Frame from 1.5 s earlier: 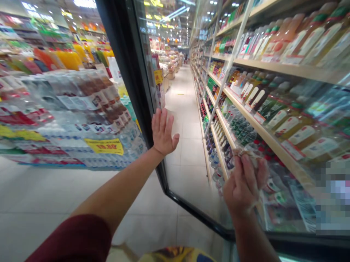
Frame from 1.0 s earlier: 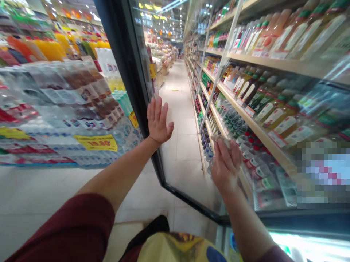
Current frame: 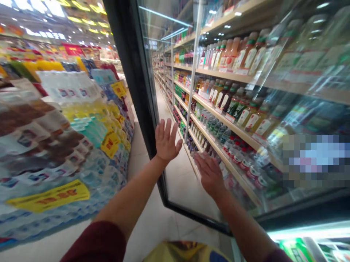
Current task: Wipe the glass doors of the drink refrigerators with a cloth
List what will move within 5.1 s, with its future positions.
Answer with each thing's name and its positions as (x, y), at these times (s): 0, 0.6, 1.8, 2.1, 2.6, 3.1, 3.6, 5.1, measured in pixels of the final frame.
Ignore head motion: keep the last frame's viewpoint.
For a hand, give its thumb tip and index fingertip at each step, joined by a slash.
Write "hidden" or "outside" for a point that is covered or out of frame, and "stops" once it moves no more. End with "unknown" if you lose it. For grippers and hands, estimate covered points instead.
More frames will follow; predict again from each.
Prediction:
small pale cleaning cloth: (201, 159) (237, 146) (246, 149) (237, 137) (234, 118) (221, 120) (248, 118) (141, 118)
black-framed glass refrigerator door: (221, 113) (220, 101) (224, 101) (222, 101) (225, 101) (234, 104) (239, 106) (242, 111)
left hand: (182, 140)/(176, 124) (184, 139)/(180, 124) (184, 137)/(178, 124) (185, 136)/(181, 122) (185, 134)/(180, 120) (184, 131)/(179, 118) (184, 129)/(180, 117) (175, 137)/(160, 116)
right hand: (204, 168)/(192, 159) (227, 157)/(228, 145) (234, 159)/(240, 147) (223, 150)/(230, 135) (222, 134)/(228, 115) (228, 135)/(222, 115) (243, 135)/(240, 115) (237, 163)/(266, 153)

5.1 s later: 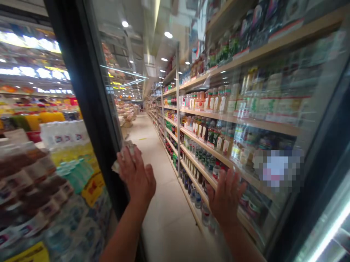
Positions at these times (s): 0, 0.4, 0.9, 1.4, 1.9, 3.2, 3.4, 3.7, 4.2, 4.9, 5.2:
small pale cleaning cloth: (125, 156) (124, 164) (165, 154) (184, 164) (183, 198) (140, 181) (182, 193) (149, 182) (183, 183) (145, 169) (146, 158)
black-framed glass refrigerator door: (202, 142) (200, 142) (208, 150) (208, 149) (202, 144) (204, 150) (205, 151) (205, 150) (207, 149) (206, 149) (203, 144)
left hand: (152, 167)/(139, 153) (150, 179)/(138, 164) (184, 169)/(177, 149) (195, 177)/(193, 157) (196, 210)/(196, 193) (164, 192)/(157, 178) (192, 206)/(194, 190) (169, 194)/(156, 181) (192, 201)/(196, 184) (169, 178)/(156, 165) (168, 169)/(160, 153)
right hand: (208, 185)/(223, 172) (209, 187)/(225, 175) (211, 195)/(221, 174) (208, 197)/(219, 174) (209, 197)/(223, 174) (210, 199)/(225, 175) (209, 200)/(225, 176) (209, 200)/(225, 176) (209, 199)/(225, 175) (208, 196)/(225, 174) (208, 196)/(226, 173)

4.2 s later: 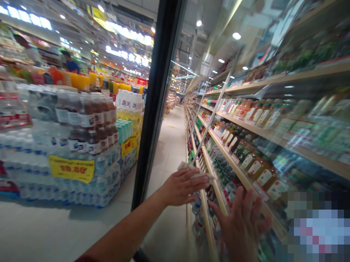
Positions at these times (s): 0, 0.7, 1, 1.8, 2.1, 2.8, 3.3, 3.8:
small pale cleaning cloth: (194, 172) (170, 143) (174, 134) (186, 128) (201, 148) (191, 145) (194, 143) (213, 134)
black-framed glass refrigerator door: (232, 154) (231, 154) (229, 148) (236, 142) (234, 138) (218, 126) (214, 126) (221, 128)
left hand: (195, 193)/(206, 179) (185, 161)/(179, 143) (186, 153)/(186, 135) (195, 146)/(198, 131) (197, 166)/(206, 148) (182, 168)/(190, 153) (179, 158)/(177, 141) (183, 155)/(181, 139)
right hand: (212, 202)/(241, 190) (213, 200)/(242, 189) (213, 199)/(243, 189) (214, 188)/(241, 181) (216, 183)/(240, 178) (183, 162)/(191, 148) (188, 155)/(189, 139) (203, 148)/(208, 131)

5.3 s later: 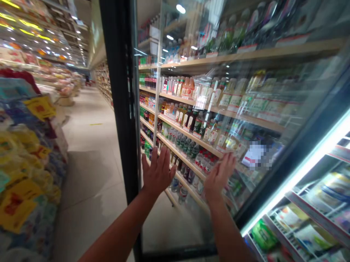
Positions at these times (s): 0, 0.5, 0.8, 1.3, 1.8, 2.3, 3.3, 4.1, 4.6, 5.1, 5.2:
small pale cleaning cloth: (227, 162) (223, 164) (258, 165) (266, 159) (254, 162) (228, 171) (249, 161) (244, 160) (261, 150) (246, 150) (213, 170)
black-framed glass refrigerator door: (205, 127) (204, 129) (202, 128) (205, 130) (205, 132) (210, 137) (215, 139) (214, 138) (210, 136) stops
left hand: (175, 165)/(169, 151) (175, 166)/(169, 152) (173, 166)/(168, 153) (170, 168)/(164, 155) (171, 171)/(161, 156) (172, 179)/(162, 163) (172, 180)/(164, 166) (170, 179)/(164, 166) stops
right hand: (217, 168)/(227, 155) (214, 176)/(220, 162) (243, 171)/(255, 160) (252, 166)/(265, 155) (244, 172)/(253, 160) (229, 182)/(232, 169) (240, 174)/(244, 162) (238, 175)/(241, 163) (248, 167)/(256, 154) (236, 167)/(243, 153) (219, 181)/(213, 169)

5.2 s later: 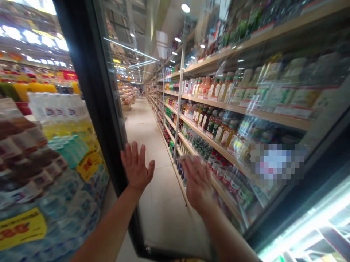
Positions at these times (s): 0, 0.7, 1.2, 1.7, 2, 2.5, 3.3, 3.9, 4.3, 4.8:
small pale cleaning cloth: (190, 161) (248, 163) (225, 152) (183, 164) (221, 144) (183, 156) (262, 165) (215, 139) (197, 122) (188, 96)
black-framed glass refrigerator door: (200, 131) (199, 129) (201, 132) (203, 131) (203, 133) (202, 131) (200, 132) (200, 131) (200, 126) (201, 122)
right hand: (197, 174)/(187, 159) (234, 178)/(239, 164) (214, 170)/(216, 153) (192, 176)/(182, 161) (209, 164)/(211, 146) (188, 170)/(180, 154) (246, 176)/(260, 164) (209, 157)/(207, 139) (192, 142)/(187, 121) (179, 120)/(175, 98)

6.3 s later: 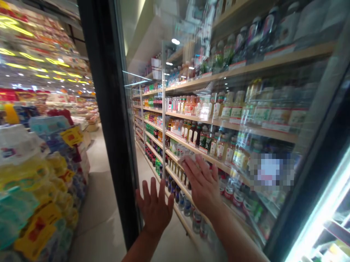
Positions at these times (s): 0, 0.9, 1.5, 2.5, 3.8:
small pale cleaning cloth: (190, 159) (231, 173) (263, 180) (217, 194) (277, 180)
black-framed glass refrigerator door: (205, 147) (206, 149) stops
right hand: (201, 174)/(188, 158) (234, 186)/(225, 173) (256, 197)/(255, 181) (215, 216)/(205, 202) (268, 196)/(269, 179)

